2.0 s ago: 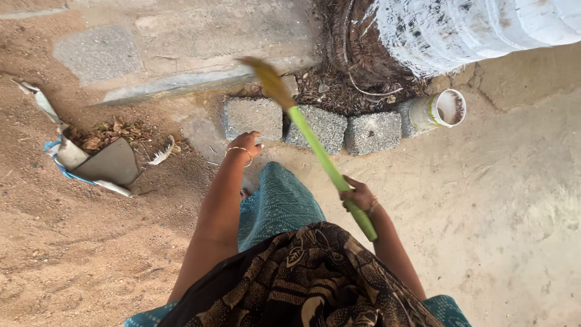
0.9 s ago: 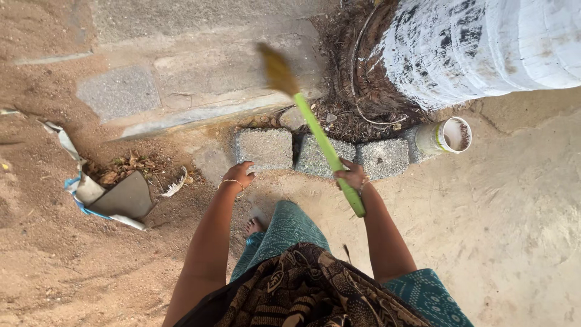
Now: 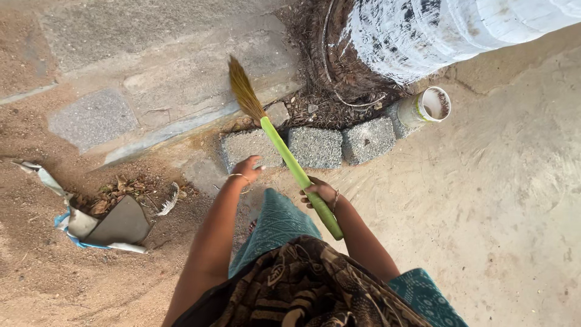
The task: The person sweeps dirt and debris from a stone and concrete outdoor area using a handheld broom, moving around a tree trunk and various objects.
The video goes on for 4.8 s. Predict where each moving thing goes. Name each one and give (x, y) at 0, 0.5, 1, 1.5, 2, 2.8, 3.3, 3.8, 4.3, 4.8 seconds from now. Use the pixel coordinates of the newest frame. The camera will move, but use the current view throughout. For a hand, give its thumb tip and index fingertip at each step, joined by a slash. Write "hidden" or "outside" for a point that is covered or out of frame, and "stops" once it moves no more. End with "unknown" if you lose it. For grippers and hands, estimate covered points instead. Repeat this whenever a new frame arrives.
grass broom with green handle: (281, 145) (310, 138) (305, 109) (317, 99) (312, 103) (298, 123) (300, 119) (319, 126) (292, 170) (266, 211)
left hand: (265, 168)/(261, 155) (244, 161)/(238, 147) (247, 151)/(239, 140) (285, 118)/(281, 106) (280, 109)/(280, 98) (302, 123)/(306, 112) (290, 127)/(291, 118) (295, 128)/(290, 116) (277, 181)/(267, 172) (257, 255)/(243, 246)
right hand: (305, 191)/(302, 179) (321, 179)/(321, 163) (322, 146)/(320, 134) (342, 142)/(340, 127) (332, 151)/(332, 132) (302, 169)/(312, 151) (305, 171)/(316, 152) (343, 181)/(342, 165) (359, 201)/(344, 183) (298, 234)/(295, 226)

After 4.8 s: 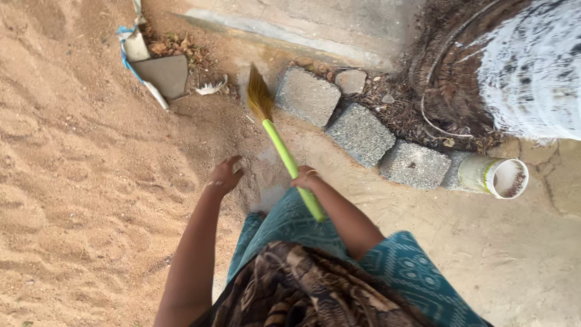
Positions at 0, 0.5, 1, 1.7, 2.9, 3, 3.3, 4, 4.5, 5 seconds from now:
grass broom with green handle: (281, 146) (278, 152) (275, 175) (324, 182) (279, 251) (278, 252) (298, 248) (285, 264) (347, 263) (294, 282)
left hand: (246, 170)/(241, 156) (231, 185)/(228, 172) (237, 183)/(231, 171) (259, 171)/(253, 157) (217, 269)/(210, 255) (218, 269)/(211, 255) (257, 269)/(251, 253) (247, 305)/(237, 291) (274, 295)/(268, 279) (265, 306)/(257, 290)
right hand: (292, 185)/(295, 178) (303, 201)/(301, 182) (302, 215)/(300, 200) (347, 224)/(347, 208) (302, 292)/(303, 263) (305, 294)/(303, 266) (341, 313)/(339, 281) (320, 300)/(314, 272) (366, 318)/(368, 291) (326, 322)/(318, 289)

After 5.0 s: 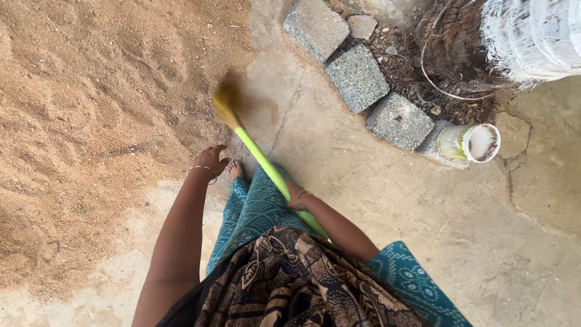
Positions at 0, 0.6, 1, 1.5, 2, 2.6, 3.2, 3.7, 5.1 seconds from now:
grass broom with green handle: (264, 162) (306, 159) (260, 195) (229, 187) (274, 242) (222, 241) (259, 292) (172, 293) outside
left hand: (231, 160)/(226, 145) (247, 160)/(243, 146) (204, 189)/(201, 174) (179, 213)/(175, 197) (174, 228)/(171, 213) (214, 239)/(215, 223) (200, 293)/(199, 273) (170, 311)/(169, 293) outside/(100, 324)
right hand: (286, 205)/(285, 177) (327, 223)/(331, 194) (273, 240)/(273, 220) (270, 267)/(273, 237) (270, 288)/(285, 271) (260, 310)/(261, 287) outside/(269, 325) outside outside

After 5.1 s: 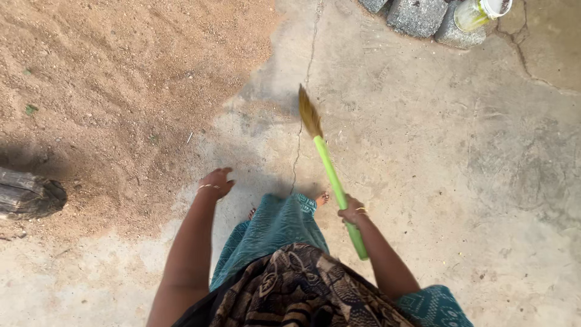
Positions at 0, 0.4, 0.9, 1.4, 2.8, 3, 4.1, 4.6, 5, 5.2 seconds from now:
grass broom with green handle: (330, 171) (242, 186) (259, 161) (403, 169) (328, 37) (288, 13) outside outside outside outside
left hand: (235, 182)/(231, 169) (221, 192)/(217, 180) (237, 168)/(236, 153) (253, 122)/(253, 110) outside outside outside outside outside outside
right hand: (335, 213)/(342, 192) (277, 223)/(271, 197) (293, 219)/(293, 194) (389, 186)/(389, 186) (318, 69)/(327, 62) (296, 52)/(299, 42) outside outside outside outside

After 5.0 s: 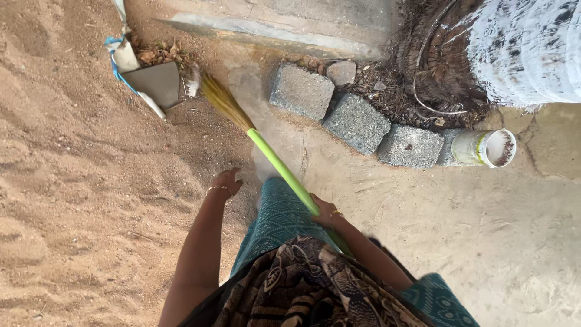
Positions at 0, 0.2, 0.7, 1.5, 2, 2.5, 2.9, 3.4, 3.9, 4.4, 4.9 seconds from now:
grass broom with green handle: (278, 163) (281, 157) (297, 148) (281, 141) (294, 162) (295, 152) (284, 150) (279, 155) (294, 148) (281, 157) (301, 157)
left hand: (243, 182)/(239, 168) (249, 171)/(245, 157) (238, 167)/(234, 155) (235, 165)/(233, 152) (237, 167)/(236, 154) (238, 173)/(238, 159) (238, 173)/(235, 159) (237, 172)/(234, 159) (223, 173)/(221, 160) (226, 179)/(223, 165) (230, 181)/(228, 168)
right hand: (312, 218)/(311, 190) (311, 217)/(313, 188) (310, 193)/(314, 169) (312, 199)/(313, 170) (327, 223)/(324, 193) (303, 194)/(304, 174) (296, 192)/(296, 171) (305, 205)/(305, 177) (304, 197)/(311, 173) (302, 196)/(303, 173) (307, 190)/(310, 169)

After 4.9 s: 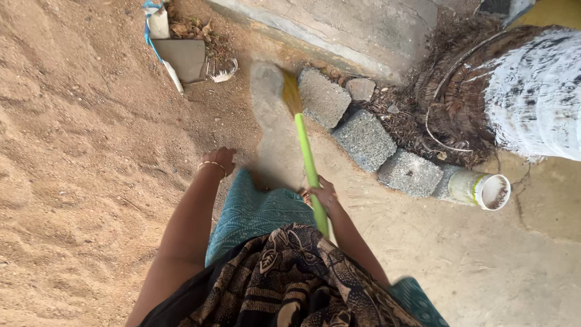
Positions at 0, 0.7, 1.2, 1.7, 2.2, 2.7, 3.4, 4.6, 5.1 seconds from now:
grass broom with green handle: (308, 158) (285, 153) (280, 159) (295, 176) (329, 279) outside (329, 285) (325, 271) outside
left hand: (235, 166)/(236, 153) (235, 173)/(233, 159) (230, 179)/(229, 165) (231, 198)/(231, 183) (271, 238)/(274, 224) (306, 253)/(313, 240) (303, 250)/(311, 238) (347, 242)/(356, 235) (357, 232)/(365, 227)
right hand: (308, 190)/(314, 171) (302, 202)/(306, 179) (292, 203)/(298, 181) (298, 216)/(306, 196) outside/(332, 318) outside outside outside/(319, 311) outside

